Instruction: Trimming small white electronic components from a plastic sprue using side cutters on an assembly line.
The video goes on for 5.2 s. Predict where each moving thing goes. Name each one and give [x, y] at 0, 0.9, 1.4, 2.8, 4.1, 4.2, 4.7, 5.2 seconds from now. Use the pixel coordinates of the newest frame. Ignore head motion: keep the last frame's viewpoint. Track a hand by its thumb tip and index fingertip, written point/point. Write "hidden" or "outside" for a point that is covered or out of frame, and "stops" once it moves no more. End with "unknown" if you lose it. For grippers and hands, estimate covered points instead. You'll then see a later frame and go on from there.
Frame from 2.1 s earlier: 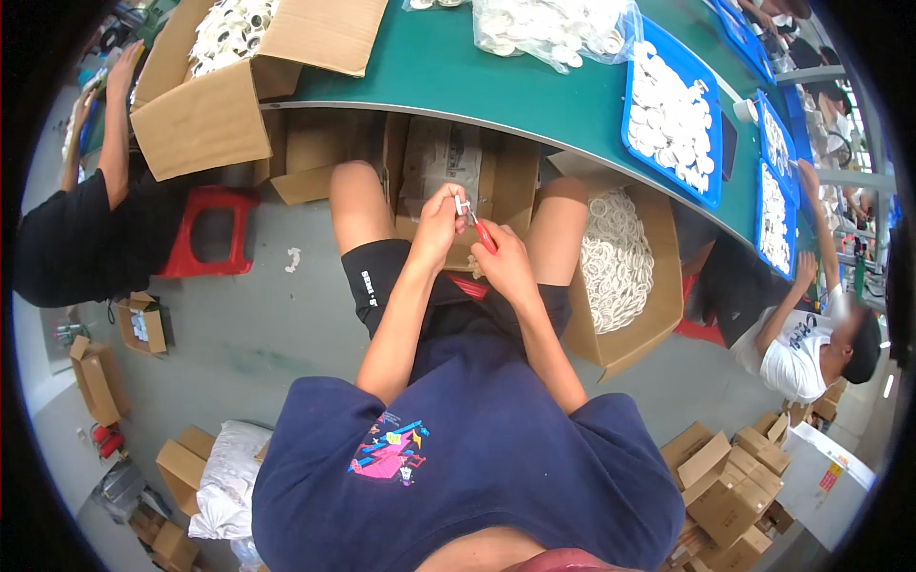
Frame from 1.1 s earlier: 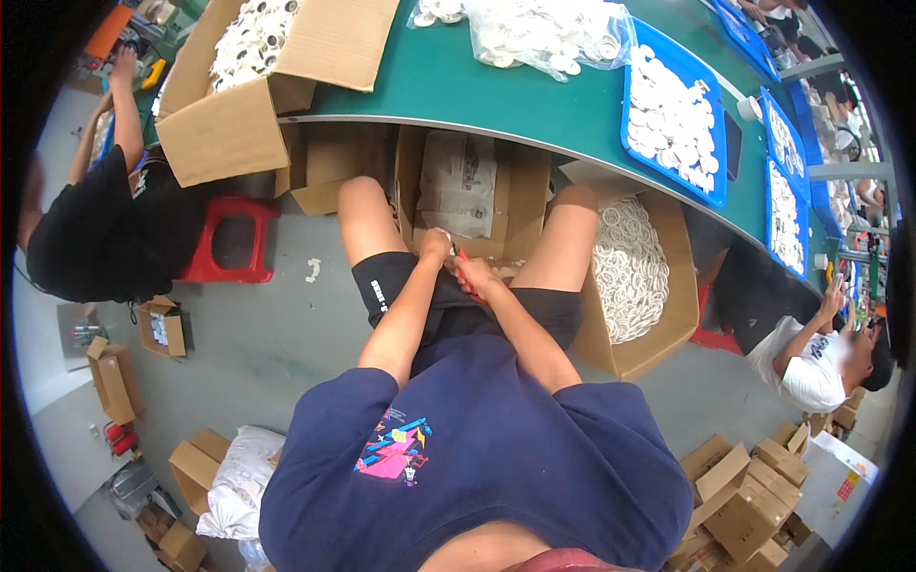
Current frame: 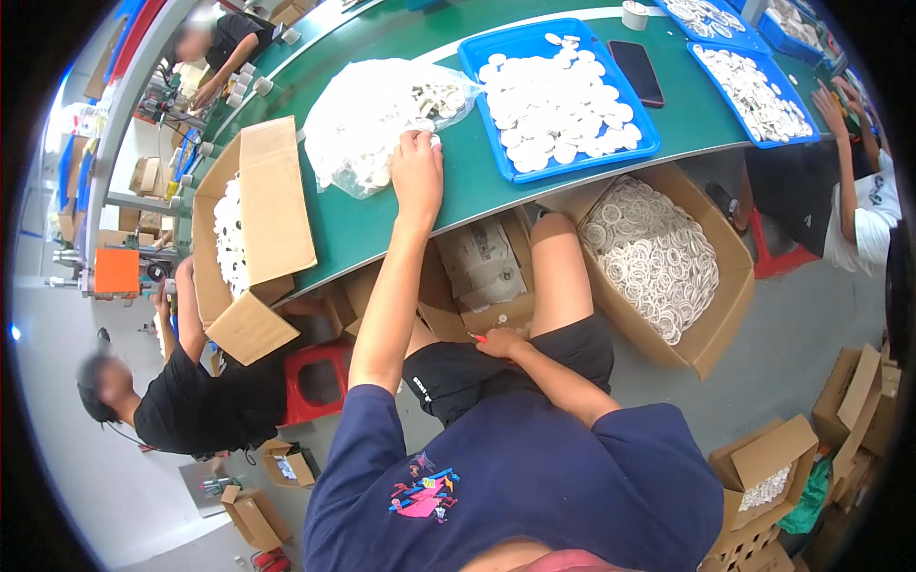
red-handled side cutters: [479, 339] [511, 311] [467, 313] [513, 312] [478, 311] [480, 311] [492, 292] [473, 332]
small white round component: [434, 140] [403, 239] [427, 302] hidden hidden hidden hidden hidden
small white round component: hidden [424, 148] [424, 148] [424, 148] [421, 145] [418, 157] [404, 226] [429, 327]
left hand: [439, 142]/[430, 132] [400, 237]/[410, 232] [425, 293]/[428, 299] [490, 305]/[485, 307] [434, 140]/[430, 126] [435, 141]/[429, 125] [413, 231]/[402, 216] [440, 316]/[442, 318]
right hand: [480, 345]/[492, 343] [501, 319]/[498, 312] [469, 322]/[455, 291] [501, 305]/[503, 319] [475, 321]/[484, 332] [476, 321]/[485, 334] [480, 299]/[483, 309] [466, 338]/[463, 310]

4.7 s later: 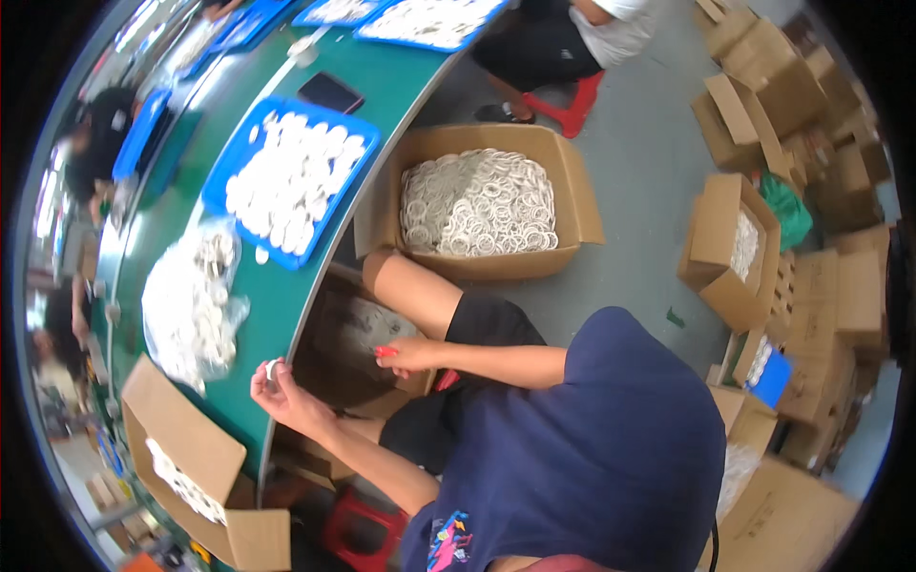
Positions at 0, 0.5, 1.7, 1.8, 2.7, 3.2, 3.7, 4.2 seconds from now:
red-handled side cutters: [385, 353] [390, 395] [402, 384] [400, 380] [415, 373] [413, 365] [372, 370] [377, 377]
small white round component: [272, 369] [354, 422] [372, 403] [377, 393] hidden hidden hidden hidden
small white round component: [262, 255] [262, 255] [262, 255] [262, 255] [262, 255] [263, 288] [326, 399] [339, 406]
left hand: [281, 367]/[266, 364] [359, 407]/[361, 407] [371, 395]/[376, 390] [378, 385]/[384, 380] [272, 255]/[253, 250] [262, 284]/[261, 277] [325, 387]/[332, 386] [338, 396]/[345, 393]
right hand: [381, 366]/[392, 370] [391, 404]/[369, 387] [408, 390]/[411, 385] [407, 386]/[417, 385] [417, 381]/[431, 377] [410, 376]/[420, 377] [375, 379]/[363, 372] [382, 383]/[357, 371]

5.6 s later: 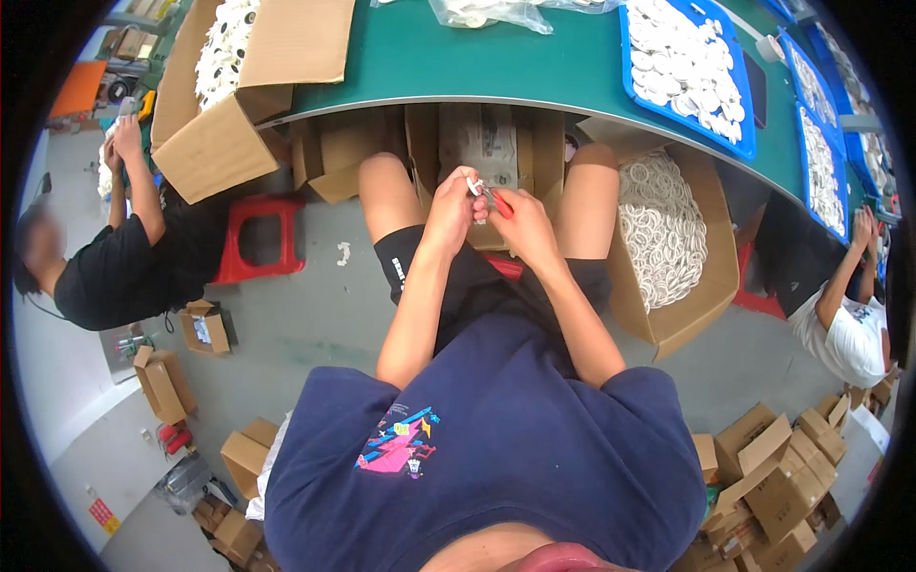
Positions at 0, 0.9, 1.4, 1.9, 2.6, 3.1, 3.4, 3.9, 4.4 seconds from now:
red-handled side cutters: [499, 204] [479, 230] [471, 236] [470, 235] [493, 216] [500, 224] [500, 226] stops
small white round component: hidden hidden hidden [589, 0] [458, 185] [470, 196] [469, 199] [471, 206] [469, 212]
left hand: [473, 177]/[477, 182] [630, 85]/[621, 67] [598, 0]/outside [609, 16]/[593, 4] [457, 187]/[469, 193] [475, 192]/[481, 203] [473, 197]/[479, 207] [473, 206]/[480, 214] [473, 209]/[479, 216]
right hand: [496, 213]/[496, 197] [475, 241]/[485, 246] [471, 244]/[479, 243] [470, 245]/[477, 245] [483, 228]/[480, 217] [495, 232]/[492, 207] [494, 235]/[492, 209] [497, 238]/[490, 211] [498, 241]/[494, 220]

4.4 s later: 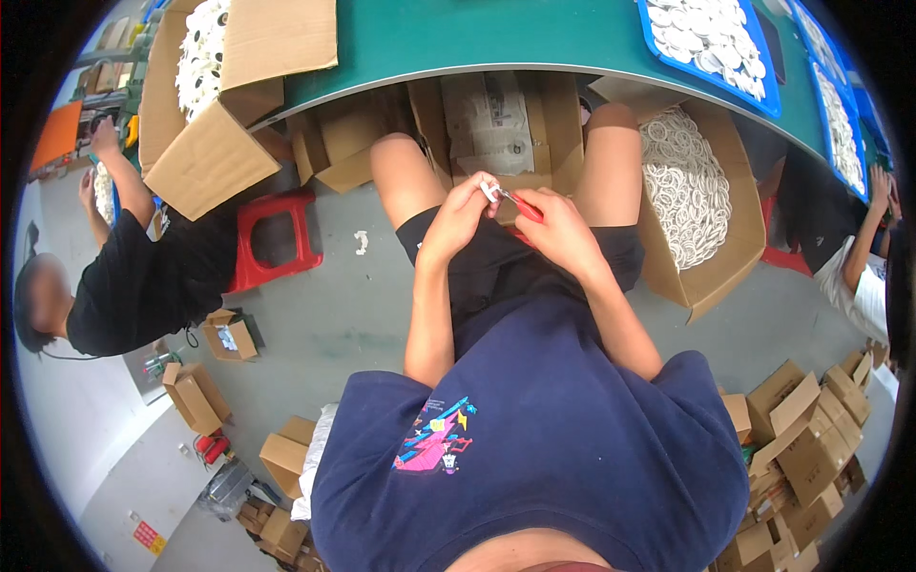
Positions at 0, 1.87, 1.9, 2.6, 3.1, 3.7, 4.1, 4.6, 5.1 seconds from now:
red-handled side cutters: [525, 209] [526, 204] [526, 205] [513, 186] [498, 195] [489, 193] [547, 164] [521, 195] [529, 192]
small white round component: [490, 192] [496, 183] [496, 184] [472, 176] hidden hidden hidden hidden hidden
small white round component: hidden hidden hidden hidden hidden outside [522, 63] [493, 178] [504, 184]
left hand: [493, 188]/[500, 194] [494, 181]/[505, 170] [494, 182]/[504, 170] [484, 181]/[477, 174] outside outside [542, 70]/[542, 46] [500, 179]/[502, 173] [511, 188]/[513, 179]
right hand: [525, 219]/[517, 197] [522, 210]/[521, 189] [522, 210]/[521, 190] [502, 185]/[508, 199] [492, 200]/[498, 212] [485, 200]/[492, 212] [538, 161]/[529, 165] [522, 199]/[520, 182] [527, 198]/[527, 184]

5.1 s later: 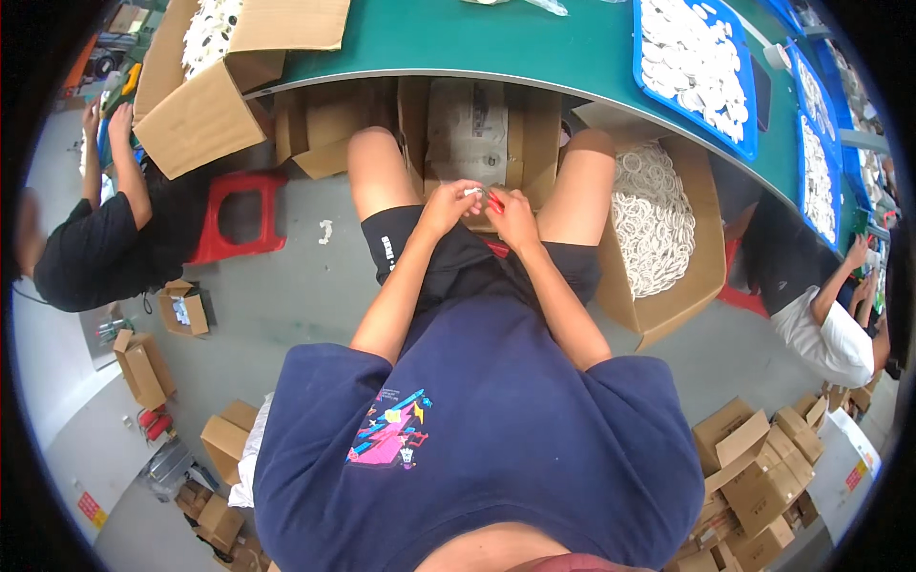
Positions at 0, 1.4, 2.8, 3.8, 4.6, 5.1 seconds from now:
red-handled side cutters: [495, 203] [484, 213] [471, 214] [455, 209] [500, 180] [490, 192]
small white round component: hidden hidden hidden hidden [451, 135] [459, 160]
left hand: [479, 196]/[482, 188] [476, 204]/[479, 205] [471, 170]/[451, 177] outside [446, 115]/[455, 119] [453, 142]/[465, 150]
right hand: [493, 208]/[494, 195] [484, 215]/[493, 216] [457, 207]/[465, 216] [451, 213]/[461, 221] [502, 183]/[496, 166] [479, 192]/[482, 161]

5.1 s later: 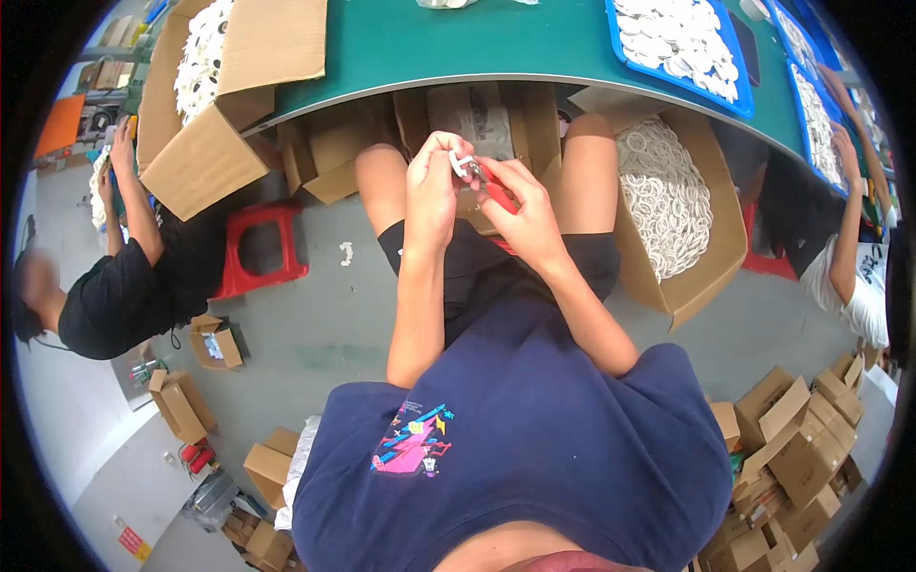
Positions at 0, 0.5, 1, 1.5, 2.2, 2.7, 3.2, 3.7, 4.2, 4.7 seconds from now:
red-handled side cutters: [497, 192] [493, 193] [469, 215] [485, 213] [482, 212] [499, 225] [512, 182] [515, 184] [474, 206] [476, 210]
small white round component: [461, 164] [465, 169] [451, 181] [498, 190] hidden hidden hidden hidden hidden hidden
small white round component: hidden hidden hidden hidden hidden [509, 50] [469, 158] [478, 164] [448, 192] [456, 192]
left hand: [451, 148]/[464, 154] [455, 157]/[471, 165] [457, 175]/[459, 185] [506, 186]/[500, 180] outside [515, 56]/[522, 46] [459, 149]/[473, 155] [468, 152]/[481, 160] [440, 182]/[455, 190] [455, 184]/[463, 193]
right hand: [486, 193]/[484, 162] [484, 198]/[482, 181] [467, 202]/[477, 217] [476, 215]/[489, 226] [474, 223]/[489, 233] [491, 205]/[488, 217] [503, 182]/[499, 154] [503, 185]/[497, 154] [469, 213]/[477, 210] [466, 214]/[478, 229]

